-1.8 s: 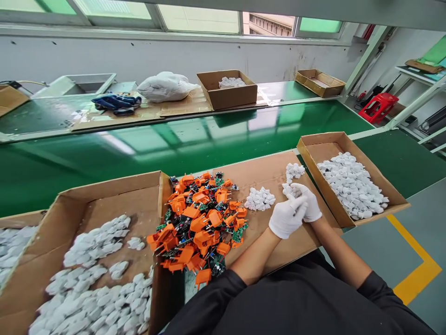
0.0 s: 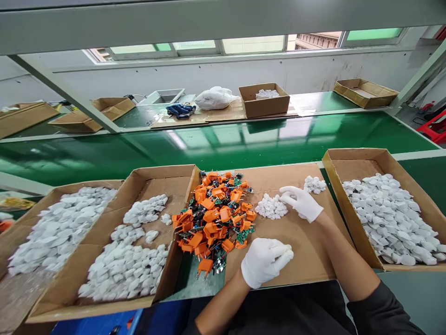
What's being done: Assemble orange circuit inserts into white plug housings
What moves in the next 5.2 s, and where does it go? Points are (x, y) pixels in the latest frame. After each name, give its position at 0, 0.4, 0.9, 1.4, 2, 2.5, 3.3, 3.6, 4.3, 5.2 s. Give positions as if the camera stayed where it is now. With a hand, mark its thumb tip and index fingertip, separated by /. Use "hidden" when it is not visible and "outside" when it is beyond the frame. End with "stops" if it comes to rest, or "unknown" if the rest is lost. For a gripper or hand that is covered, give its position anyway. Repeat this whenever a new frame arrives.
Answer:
orange plug insert with circuit board: hidden hidden hidden hidden (281, 246) (281, 259) (276, 249) (277, 251) (276, 252) (281, 257)
handful of white plug housings: (285, 233) (275, 244) hidden hidden (286, 264) (294, 243) hidden hidden hidden hidden
left hand: (289, 253)/(288, 263) (271, 222)/(282, 226) (261, 245)/(276, 244) (251, 249)/(260, 245) (272, 238)/(274, 222) (285, 235)/(288, 229) (271, 235)/(274, 224) (273, 238)/(276, 224) (273, 240)/(275, 230) (281, 251)/(278, 234)
right hand: (283, 196)/(278, 192) (271, 229)/(260, 224) (264, 231)/(261, 234) (253, 230)/(254, 236) (298, 242)/(288, 251) (290, 248)/(286, 236) (281, 239)/(279, 235) (281, 240)/(279, 233) (284, 237)/(281, 233) (279, 243)/(277, 237)

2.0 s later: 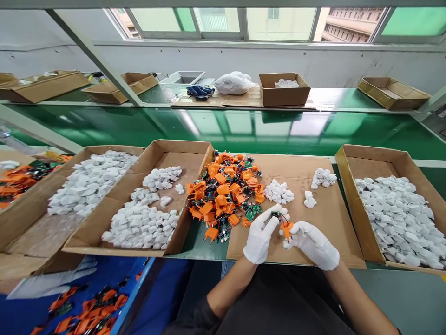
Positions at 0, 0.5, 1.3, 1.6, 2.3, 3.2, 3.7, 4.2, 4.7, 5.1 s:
orange plug insert with circuit board: (285, 226) (283, 239) (279, 229) (280, 230) (279, 231) (283, 236) (284, 238) (281, 241) (281, 238) (279, 222)
handful of white plug housings: (288, 243) (297, 227) hidden hidden hidden hidden hidden hidden hidden hidden
left hand: (278, 217)/(279, 206) (290, 217)/(292, 214) (276, 215)/(280, 207) (278, 218)/(281, 208) (278, 219)/(280, 212) (284, 231)/(283, 217) (287, 235)/(284, 218) (286, 238)/(283, 218) (282, 232)/(281, 213) (273, 229)/(280, 208)
right hand: (302, 225)/(291, 232) (292, 230)/(290, 219) (285, 220)/(283, 216) (285, 221)/(284, 215) (288, 220)/(286, 214) (283, 224)/(282, 218) (285, 227)/(286, 227) (290, 230)/(285, 223) (287, 233)/(276, 219) (277, 233)/(279, 214)

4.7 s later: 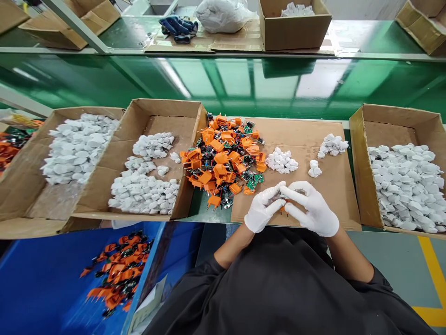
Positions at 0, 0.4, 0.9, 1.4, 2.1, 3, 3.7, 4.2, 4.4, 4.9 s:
orange plug insert with circuit board: (283, 207) (282, 192) (286, 196) (283, 196) (284, 200) (272, 213) (278, 223) (278, 208) (277, 219) (274, 225)
handful of white plug housings: hidden hidden hidden hidden hidden (279, 194) (283, 201) (283, 202) (283, 205) (284, 208)
left hand: (285, 201)/(284, 182) (276, 198)/(283, 178) (276, 197)/(277, 180) (277, 195)/(282, 184) (281, 200)/(287, 183) (285, 207)/(283, 186) (288, 213)/(283, 198) (289, 214)/(287, 191) (290, 213)/(286, 193) (289, 220)/(288, 199)
right hand: (290, 202)/(280, 189) (279, 202)/(282, 184) (279, 202)/(282, 187) (279, 201)/(284, 191) (282, 199)/(285, 190) (280, 199)/(277, 188) (283, 204)/(280, 196) (285, 204)/(286, 191) (288, 207)/(287, 193) (289, 205)/(282, 194)

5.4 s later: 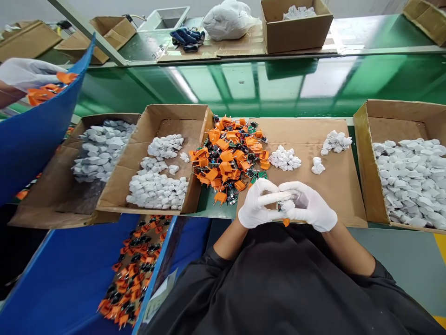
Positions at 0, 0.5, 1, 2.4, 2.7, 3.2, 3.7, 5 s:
left hand: (292, 214)/(290, 195) (294, 212)/(292, 198) (293, 206)/(294, 197) (291, 212)/(288, 198) (294, 214)/(293, 198) (290, 208)/(291, 198) stops
right hand: (286, 217)/(279, 191) (285, 207)/(281, 193) (285, 207)/(281, 192) (286, 216)/(276, 191) (284, 214)/(277, 189) (283, 206)/(273, 191) stops

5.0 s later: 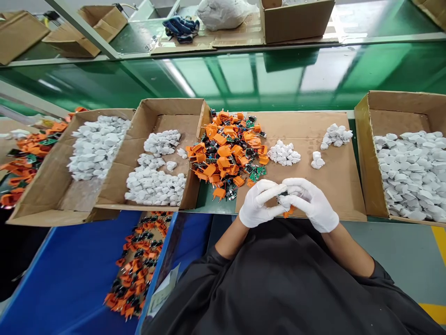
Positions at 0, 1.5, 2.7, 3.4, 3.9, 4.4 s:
orange plug insert with circuit board: (288, 209) (285, 215) (284, 208) (288, 194) (291, 196) (290, 201)
handful of white plug housings: (284, 199) (282, 197) hidden (280, 207) (283, 210) (279, 203)
left hand: (289, 204)/(288, 189) (289, 205)/(282, 194) (286, 200)/(291, 192) (283, 195)/(285, 202) (281, 198)/(284, 206) (274, 183)/(283, 206)

